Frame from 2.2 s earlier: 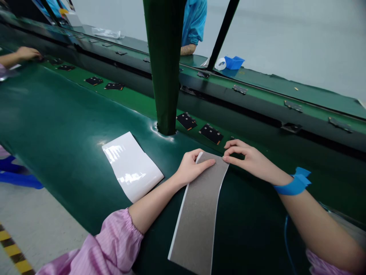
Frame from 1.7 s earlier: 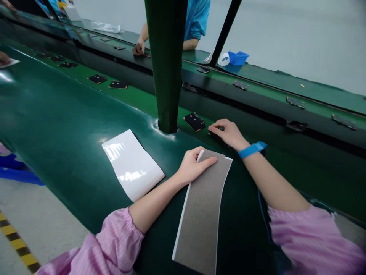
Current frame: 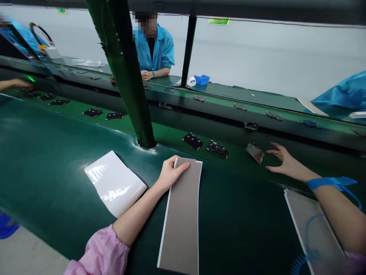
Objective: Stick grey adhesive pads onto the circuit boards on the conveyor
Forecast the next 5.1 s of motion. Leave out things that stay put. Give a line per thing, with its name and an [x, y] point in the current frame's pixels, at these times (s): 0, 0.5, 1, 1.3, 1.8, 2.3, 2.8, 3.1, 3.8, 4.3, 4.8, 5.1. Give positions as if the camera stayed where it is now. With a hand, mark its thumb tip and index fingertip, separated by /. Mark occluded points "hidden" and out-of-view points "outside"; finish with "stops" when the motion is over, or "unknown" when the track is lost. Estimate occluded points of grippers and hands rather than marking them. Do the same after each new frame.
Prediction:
grey adhesive pad sheet: [182, 214] [183, 215] [183, 215] [183, 215] [182, 214] [182, 216] [180, 216] [180, 210] [181, 210] [181, 211] [179, 208] [177, 205]
black circuit board: [255, 153] [283, 163] [283, 163] [283, 163] [283, 163] [283, 163] [283, 163] hidden hidden hidden hidden hidden
black circuit board: [218, 149] [221, 150] [244, 157] [240, 157] [246, 161] [258, 168] [258, 168] [258, 168] hidden hidden hidden hidden
black circuit board: [193, 141] [193, 141] [193, 141] [193, 141] [212, 143] [211, 152] [223, 163] stops
right hand: [264, 161]/[269, 141] [213, 157]/[212, 135] [251, 162]/[257, 138] [240, 162]/[244, 140] [207, 148]/[208, 125] [215, 154]/[213, 148] [194, 160]/[196, 161] [193, 160]/[196, 164] [196, 162]/[198, 165] [195, 161]/[198, 165] [187, 141]/[191, 144] [174, 128]/[175, 131]

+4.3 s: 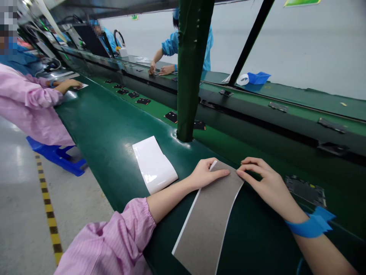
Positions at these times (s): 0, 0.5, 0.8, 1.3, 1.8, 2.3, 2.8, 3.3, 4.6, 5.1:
grey adhesive pad sheet: [209, 215] [208, 211] [206, 207] [206, 207] [206, 209] [206, 212] [208, 210] [208, 209] [207, 212] [208, 212]
black circuit board: [199, 125] [199, 125] [199, 125] [199, 125] [199, 125] [199, 125] [199, 125] hidden [263, 150] [275, 158]
black circuit board: [172, 117] [172, 117] [172, 117] [172, 117] [172, 117] [172, 117] [172, 117] [172, 117] [172, 117] [228, 143]
right hand: [237, 169]/[237, 174] [231, 144]/[233, 148] [213, 127]/[213, 131] [215, 129]/[215, 131] [223, 130]/[224, 127] [234, 165]/[235, 172] [232, 135]/[233, 140] [213, 134]/[213, 137] [276, 160]/[290, 137] [221, 149]/[227, 127]

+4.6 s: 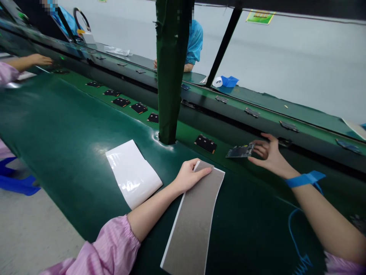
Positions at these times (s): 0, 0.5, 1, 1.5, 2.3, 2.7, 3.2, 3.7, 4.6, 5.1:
black circuit board: [240, 151] [268, 169] [345, 220] stops
black circuit board: [205, 144] [210, 144] [215, 136] [296, 197] stops
right hand: [248, 157]/[257, 135] [203, 150]/[208, 127] [222, 143]/[235, 114] [219, 166]/[218, 169] [193, 130]/[193, 133] [191, 131]/[193, 134] [202, 131]/[202, 131] [210, 165]/[212, 169] [195, 132]/[195, 135] [196, 134]/[197, 136]

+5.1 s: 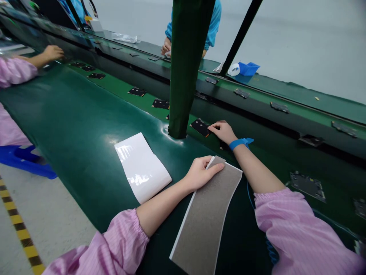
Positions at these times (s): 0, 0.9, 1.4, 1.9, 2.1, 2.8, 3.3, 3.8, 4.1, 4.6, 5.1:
right hand: [208, 128]/[208, 130] [222, 132]/[222, 136] [227, 137]/[228, 141] [235, 141]/[234, 144] [225, 159]/[224, 162] [222, 132]/[221, 135] [224, 138]/[227, 136] [225, 157]/[221, 162] [224, 157]/[224, 162] [224, 129]/[224, 132] [224, 131]/[225, 133]

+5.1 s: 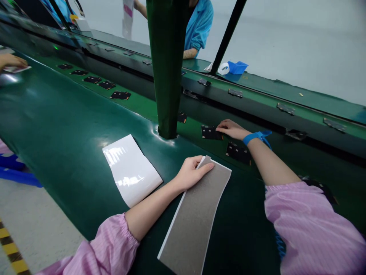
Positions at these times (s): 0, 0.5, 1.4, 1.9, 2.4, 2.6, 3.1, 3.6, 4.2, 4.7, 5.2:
grey adhesive pad sheet: [194, 214] [193, 216] [194, 217] [193, 213] [193, 215] [193, 218] [198, 222] [199, 221] [203, 216] [198, 221] [203, 198]
black circuit board: [320, 189] [320, 189] [320, 189] [320, 189] [320, 189] [320, 189] outside outside outside stops
black circuit board: [213, 142] [213, 142] [213, 142] [213, 142] [213, 142] [213, 142] [213, 142] [213, 142] outside outside outside
left hand: [215, 164]/[206, 171] [214, 164]/[206, 171] [215, 164]/[205, 172] [214, 164]/[207, 171] [214, 164]/[205, 172] [214, 165]/[205, 172] [216, 166]/[207, 170] [220, 169]/[207, 171] [222, 172]/[207, 170] [220, 171]/[207, 170] [212, 166]/[204, 168]
right hand: [215, 129]/[216, 132] [224, 126]/[229, 122] [215, 131]/[215, 135] [205, 124]/[205, 127] [209, 128]/[211, 125] [227, 125]/[233, 121] unknown

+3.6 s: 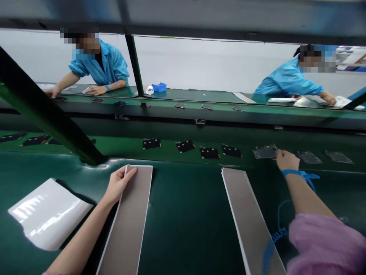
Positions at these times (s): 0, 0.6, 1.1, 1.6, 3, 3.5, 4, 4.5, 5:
grey adhesive pad sheet: [128, 219] [133, 213] [129, 219] [135, 199] [127, 221] [129, 219] [126, 224] [126, 220] [125, 218]
black circuit board: [265, 152] [277, 157] [277, 157] [277, 157] [277, 157] hidden hidden hidden hidden
black circuit board: [232, 151] [241, 148] [283, 157] [283, 157] [283, 157] hidden hidden hidden hidden
black circuit board: [210, 153] [210, 153] [210, 153] [239, 148] [247, 161] [247, 161] [247, 161] hidden hidden
black circuit board: [152, 143] [152, 143] [152, 143] [152, 143] [183, 146] [193, 141] [135, 159] stops
left hand: [137, 170]/[134, 176] [139, 171]/[135, 175] [139, 171]/[135, 175] [135, 170]/[133, 175] [136, 169]/[132, 177] [133, 167]/[135, 169] [136, 170]/[138, 175] [136, 168]/[141, 173] [135, 167]/[140, 168]
right hand: [280, 149]/[276, 150] [240, 149]/[240, 150] [230, 152]/[236, 148] [249, 146]/[243, 148] [178, 146]/[189, 138] [198, 136]/[198, 137] [135, 164]/[139, 165] [137, 153]/[142, 156] [149, 146]/[155, 147]

